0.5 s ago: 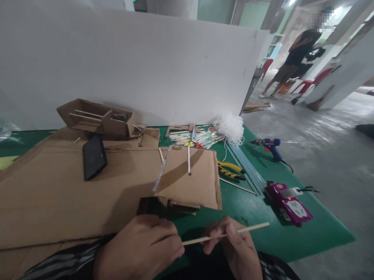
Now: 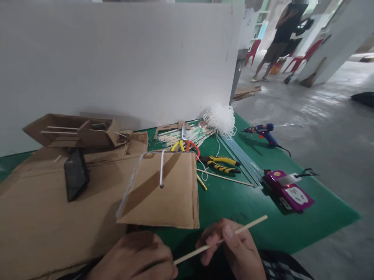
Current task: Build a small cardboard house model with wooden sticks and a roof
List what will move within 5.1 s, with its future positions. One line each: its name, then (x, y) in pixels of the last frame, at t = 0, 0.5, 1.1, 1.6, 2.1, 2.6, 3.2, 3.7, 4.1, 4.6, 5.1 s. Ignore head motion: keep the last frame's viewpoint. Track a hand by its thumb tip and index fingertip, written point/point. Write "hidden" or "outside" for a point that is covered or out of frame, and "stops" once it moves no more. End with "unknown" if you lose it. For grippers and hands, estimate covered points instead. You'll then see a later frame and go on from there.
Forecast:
long wooden stick: (221, 240) (216, 233) (218, 232) (215, 232) (217, 230) (216, 233) (213, 235) (210, 239) (209, 241) (212, 237) (210, 242)
left hand: (170, 269)/(171, 278) (168, 257)/(170, 267) (174, 253)/(170, 255) (161, 258)/(172, 263) (169, 250)/(171, 255) (175, 253)/(165, 263) (177, 273)/(168, 269) outside/(169, 265) outside/(168, 279) (177, 279)/(167, 275) outside
right hand: (225, 226)/(207, 245) (221, 217)/(206, 237) (222, 218)/(205, 235) (227, 210)/(208, 231) (224, 212)/(208, 233) (223, 215)/(207, 236) (224, 212)/(207, 240) (222, 213)/(208, 243) (222, 214)/(209, 246) (223, 213)/(208, 243) (222, 216)/(209, 247)

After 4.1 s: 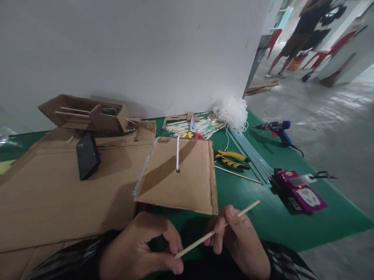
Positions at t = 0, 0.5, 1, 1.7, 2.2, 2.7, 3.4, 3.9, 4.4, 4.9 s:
long wooden stick: (217, 229) (220, 226) (218, 231) (218, 227) (217, 227) (229, 230) (229, 227) (230, 228) (227, 212) (227, 213)
left hand: (186, 272)/(175, 259) (185, 260)/(175, 255) (185, 278)/(170, 265) (181, 263)/(173, 247) (180, 255)/(174, 249) (178, 230)/(174, 233) (175, 230)/(176, 232) (169, 222)/(174, 227) (174, 230)/(174, 233) (175, 233)/(180, 238)
right hand: (232, 205)/(216, 234) (232, 204)/(216, 231) (231, 208)/(217, 235) (228, 205)/(215, 229) (227, 206)/(214, 230) (231, 216)/(214, 231) (237, 212)/(215, 222) (233, 216)/(211, 226) (238, 197)/(221, 213) (237, 195)/(221, 216)

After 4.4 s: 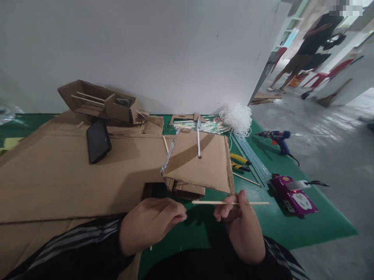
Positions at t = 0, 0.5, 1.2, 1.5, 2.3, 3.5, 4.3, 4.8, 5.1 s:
long wooden stick: (231, 203) (230, 204) (237, 217) (235, 214) (230, 212) (229, 227) (224, 225) (230, 218) (237, 216)
left hand: (182, 214)/(180, 219) (183, 217)/(187, 222) (185, 208)/(183, 212) (183, 209)/(180, 214) (183, 210)/(182, 194) (182, 231)/(177, 237) (181, 224)/(179, 226) (179, 215)/(176, 225) (178, 217)/(179, 223)
right hand: (242, 191)/(225, 204) (241, 189)/(225, 207) (239, 205)/(220, 215) (241, 203)/(220, 211) (222, 211)/(217, 209) (213, 232)/(207, 235) (208, 230)/(201, 233) (215, 219)/(207, 223) (222, 217)/(214, 219)

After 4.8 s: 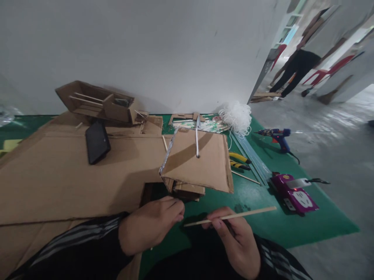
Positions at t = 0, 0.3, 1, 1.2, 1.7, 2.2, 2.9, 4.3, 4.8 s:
long wooden stick: (230, 217) (237, 215) (226, 219) (227, 217) (226, 217) (227, 227) (235, 219) (215, 234) (214, 231)
left hand: (179, 215)/(176, 225) (178, 217)/(179, 222) (176, 214)/(181, 221) (175, 211)/(178, 218) (169, 220)/(181, 222) (175, 217)/(185, 219) (182, 220)/(189, 212) (175, 219)/(179, 221) (175, 220)/(175, 224)
right hand: (214, 218)/(207, 222) (222, 216)/(214, 218) (210, 221)/(202, 226) (212, 219)/(203, 226) (210, 220)/(202, 225) (208, 225)/(200, 232) (215, 218)/(206, 221) (192, 235)/(187, 226) (194, 227)/(191, 226)

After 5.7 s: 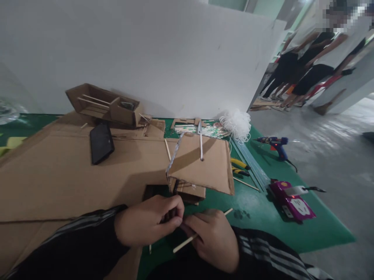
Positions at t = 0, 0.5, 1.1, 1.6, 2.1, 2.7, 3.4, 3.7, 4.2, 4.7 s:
long wooden stick: (203, 230) (207, 230) (207, 231) (209, 230) (210, 229) (206, 220) (203, 216) stops
cardboard house model with roof: (200, 168) (200, 168) (200, 168) (200, 168) (200, 168) (200, 168) (200, 168) (192, 165) (178, 167) (184, 171)
left hand: (177, 220)/(178, 222) (181, 230)/(181, 231) (178, 246)/(180, 249) (165, 245)/(169, 252) (129, 95)/(120, 96) (136, 92)/(124, 102) unknown
right hand: (183, 223)/(185, 232) (186, 231)/(188, 231) (183, 246)/(198, 240) (183, 244)/(197, 237) (186, 238)/(197, 233) (181, 263)/(192, 229) (228, 210)/(227, 204) (286, 141)/(293, 155) unknown

